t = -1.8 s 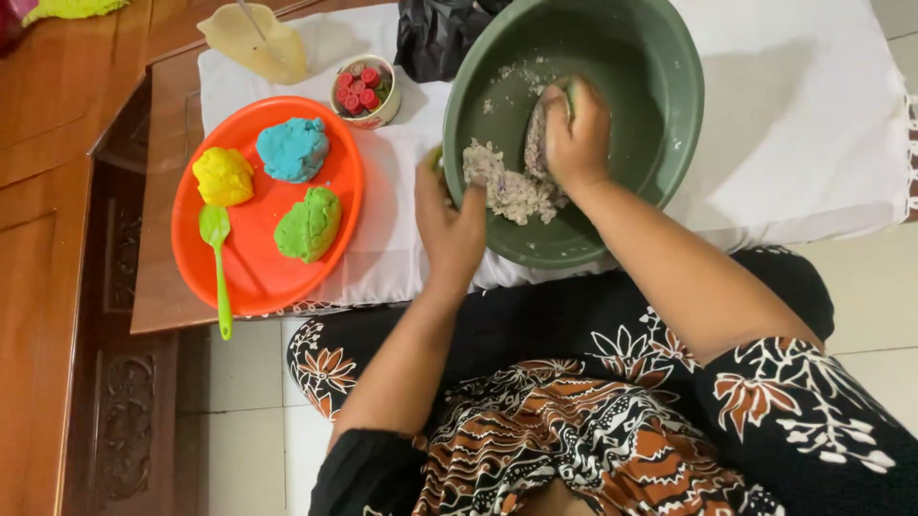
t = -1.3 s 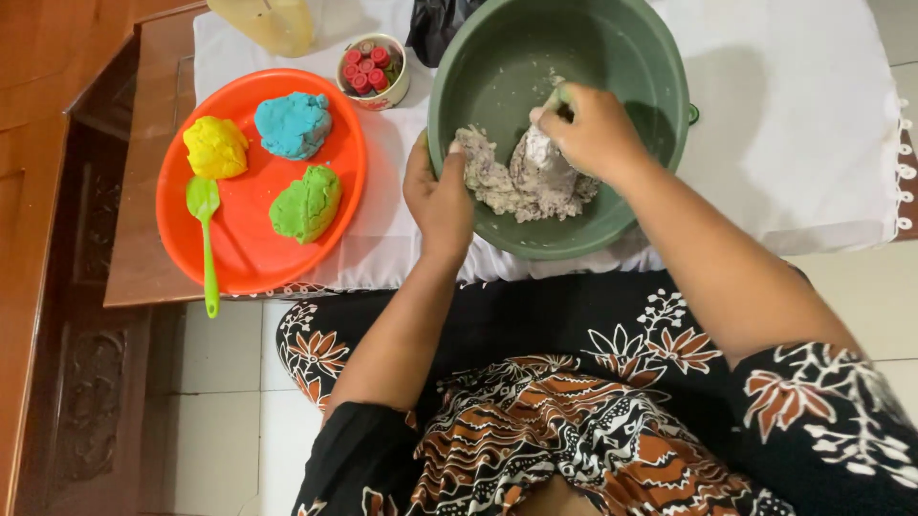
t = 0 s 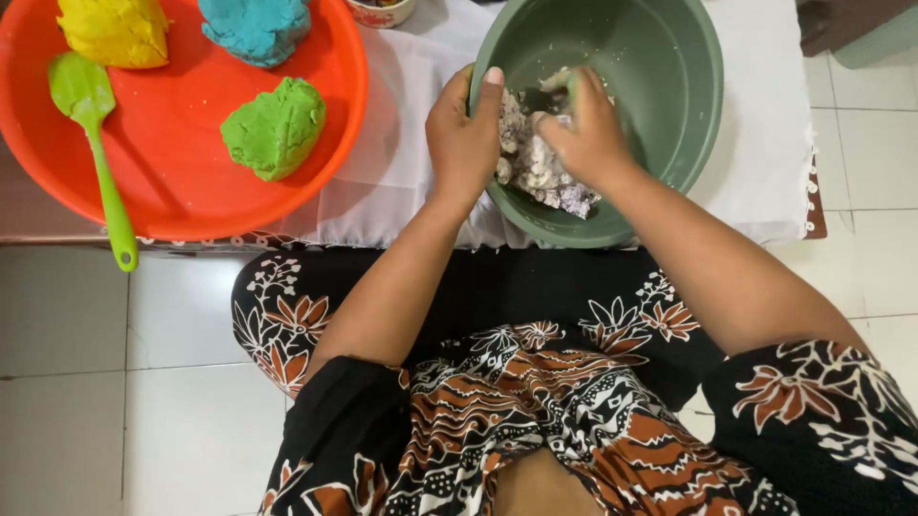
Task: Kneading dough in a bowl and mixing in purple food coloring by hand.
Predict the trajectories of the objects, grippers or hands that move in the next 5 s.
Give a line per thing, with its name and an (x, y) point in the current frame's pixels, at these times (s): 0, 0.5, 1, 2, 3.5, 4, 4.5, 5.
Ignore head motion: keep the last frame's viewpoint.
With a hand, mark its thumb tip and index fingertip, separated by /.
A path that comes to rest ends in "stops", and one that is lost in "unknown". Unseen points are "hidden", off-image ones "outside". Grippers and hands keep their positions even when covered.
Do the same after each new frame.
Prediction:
green plastic mixing bowl: (597, 115) (599, 114) (590, 110) (569, 102) (572, 110) (573, 108) (605, 103) (603, 115)
crumbly pale purple dough: (542, 158) (530, 178) (539, 172) (546, 181) (535, 160) (550, 186) (565, 177) (559, 147)
left hand: (494, 79)/(494, 66) (506, 85)/(510, 77) (486, 77)/(489, 67) (480, 85)/(485, 73) (473, 84)/(468, 59) (486, 88)/(484, 60) (508, 84)/(502, 56) (501, 68)/(499, 51)
right hand: (544, 118)/(551, 90) (500, 121)/(495, 119) (493, 107)/(499, 115) (503, 156)/(519, 152) (519, 72)/(529, 80) (529, 170)/(529, 153) (530, 144)/(534, 134) (601, 86)/(593, 65)

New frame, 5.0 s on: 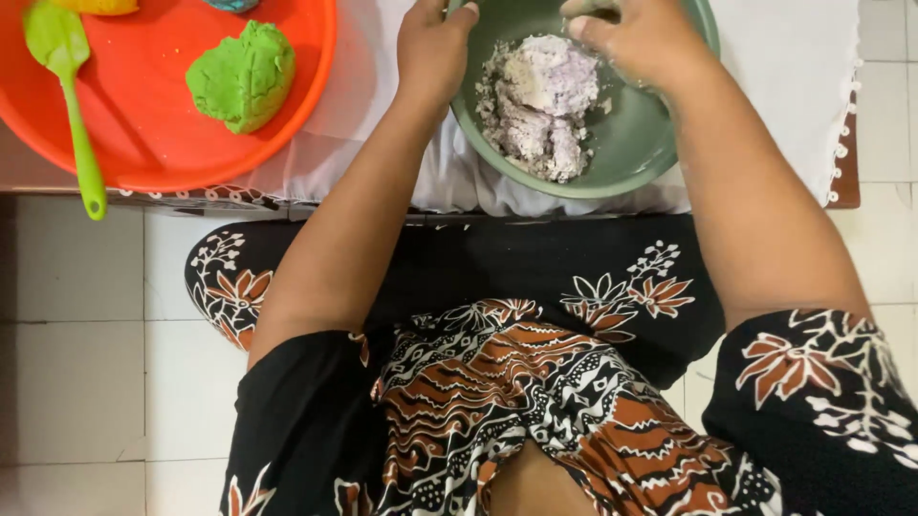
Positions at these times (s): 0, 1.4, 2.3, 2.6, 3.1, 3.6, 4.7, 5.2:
left hand: (467, 12)/outside (475, 13)/outside (480, 17)/outside stops
right hand: (578, 31)/(571, 8) (606, 44)/(614, 11) outside/(610, 21) outside (628, 22)/outside (622, 17)/outside (628, 34)/(611, 14) (618, 31)/outside

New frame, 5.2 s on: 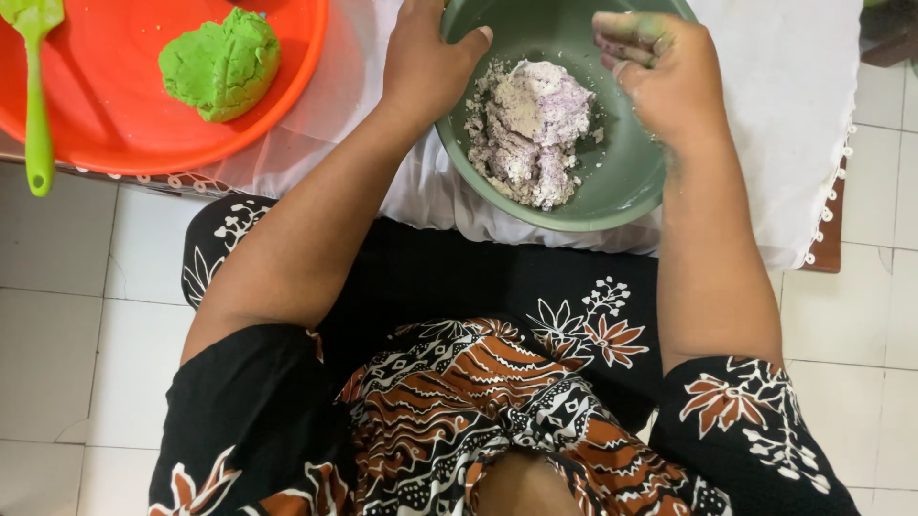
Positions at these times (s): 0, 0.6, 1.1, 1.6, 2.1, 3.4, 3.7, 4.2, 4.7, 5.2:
green plastic mixing bowl: (571, 96) (572, 93) (579, 95) (577, 89) (572, 110) (577, 122) (574, 117) (589, 104) (571, 120) (579, 111)
crumbly pale purple dough: (531, 132) (531, 132) (531, 132) (531, 132) (522, 167) (528, 165) (534, 184) (536, 160) (525, 166) (537, 166)
left hand: (478, 36)/outside (477, 34)/outside (471, 31)/outside (467, 49)/(441, 5) (445, 58)/(452, 32) (447, 64)/(450, 36) (440, 75)/(448, 44) (452, 91)/(450, 77) (435, 83)/(439, 61) (456, 75)/(452, 63)
right hand: (616, 72)/(602, 17) (639, 4)/(626, 42) outside/(541, 30) (534, 24)/(535, 42) (509, 108)/(513, 119) (467, 152)/(476, 145) (473, 158)/(485, 146) (488, 94)/(514, 95) (479, 184)/(477, 170) (466, 148)/(506, 159)

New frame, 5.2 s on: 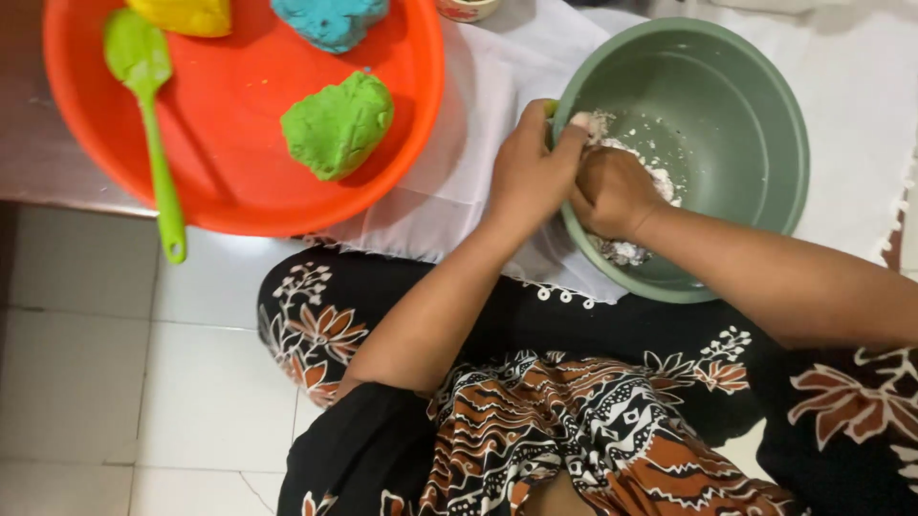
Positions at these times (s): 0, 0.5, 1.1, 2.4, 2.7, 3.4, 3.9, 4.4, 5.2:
crumbly pale purple dough: (622, 204) (608, 200) (618, 180) (620, 195) (617, 191) (626, 186) (625, 181) (631, 192) (625, 189)
left hand: (584, 131)/(570, 116) (518, 89)/(477, 49) (573, 125)/(575, 98) (580, 124)/(580, 92) (596, 148)/(570, 113) (578, 143)/(581, 99) (575, 140)/(574, 95) (570, 140)/(568, 97) (569, 129)/(573, 82)
right hand: (562, 188)/(597, 198) (571, 107)/(595, 153) (577, 205)/(569, 189) (582, 243)/(596, 233) (570, 193)/(589, 191) (603, 195)/(577, 166) (582, 141)/(581, 147) (606, 239)/(615, 239) (583, 140)/(602, 180)

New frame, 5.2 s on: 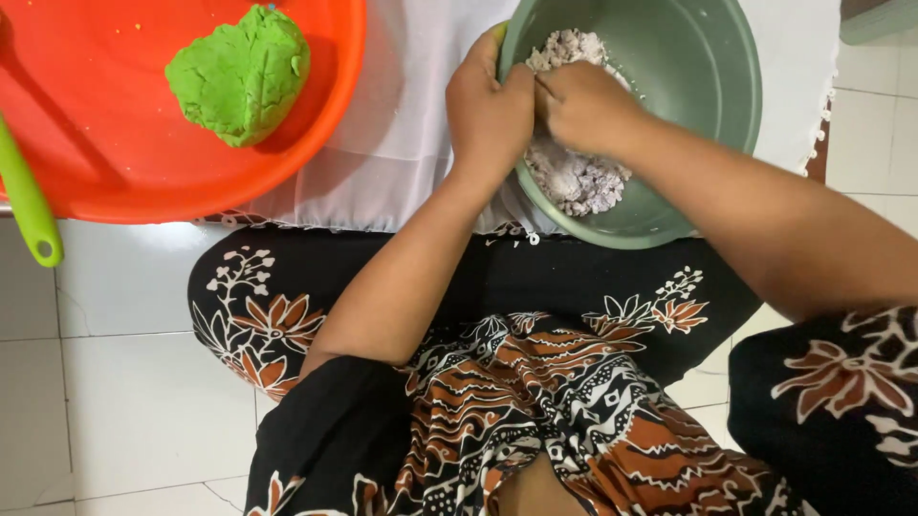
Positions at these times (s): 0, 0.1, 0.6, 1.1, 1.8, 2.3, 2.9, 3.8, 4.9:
green plastic mixing bowl: (630, 103) (627, 108) (625, 92) (682, 97) (691, 75) (640, 81) (613, 57) (579, 78) (586, 80)
crumbly pale purple dough: (577, 140) (581, 146) (583, 133) (605, 106) (613, 117) (559, 139) (562, 134) (513, 155) (535, 141)
left hand: (515, 78)/(515, 23) (511, 80)/(515, 25) (526, 89)/(524, 31) (565, 80)/(580, 11) (555, 146)/(541, 102) (512, 58)/(506, 66) (506, 69)/(502, 21) (456, 44)/(451, 56) (455, 49)/(454, 40)
right hand: (530, 90)/(553, 133) (560, 117)/(580, 110) (544, 189)/(549, 177) (541, 163)/(551, 146) (589, 75)/(593, 73) (535, 126)/(550, 50) (486, 122)/(484, 105) (513, 150)/(527, 136) (485, 122)/(506, 98)

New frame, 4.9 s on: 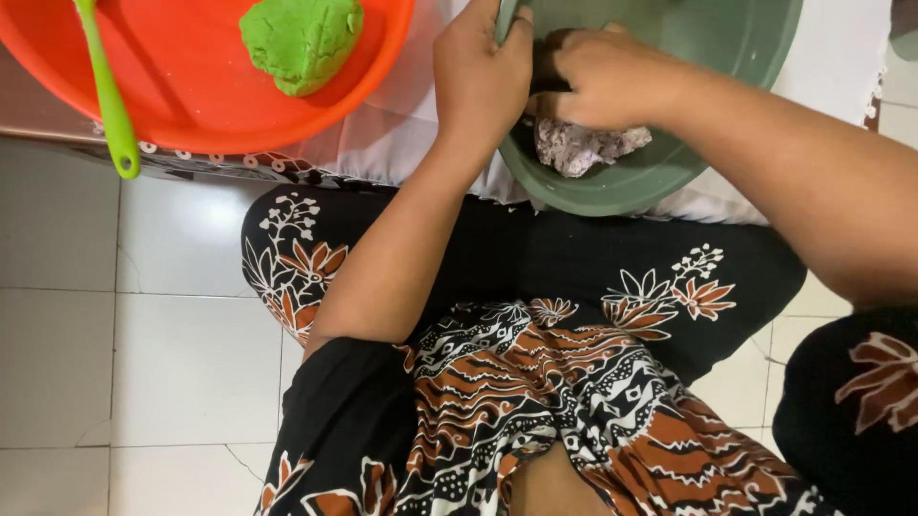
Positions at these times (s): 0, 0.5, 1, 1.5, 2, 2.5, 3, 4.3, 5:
green plastic mixing bowl: (648, 60) (658, 49) (649, 41) (685, 79) (670, 62) (687, 91) (667, 65) (687, 61) (767, 44)
crumbly pale purple dough: (585, 132) (606, 126) (578, 123) (579, 149) (591, 150) (605, 155) (601, 161) (625, 157) (668, 130)
left hand: (520, 20)/(520, 13) (530, 39)/outside (524, 64)/(516, 9) (573, 29)/outside (569, 17)/outside (582, 32)/(577, 48) (563, 35)/outside (570, 63)/(571, 12) (628, 34)/outside
right hand: (538, 107)/(560, 88) (524, 130)/(543, 127) (553, 31)/(574, 67) (574, 93)/(566, 55) (565, 34)/(562, 56) (608, 105)/(613, 94) (552, 115)/(560, 108) (580, 127)/(590, 114) (616, 76)/(641, 77)

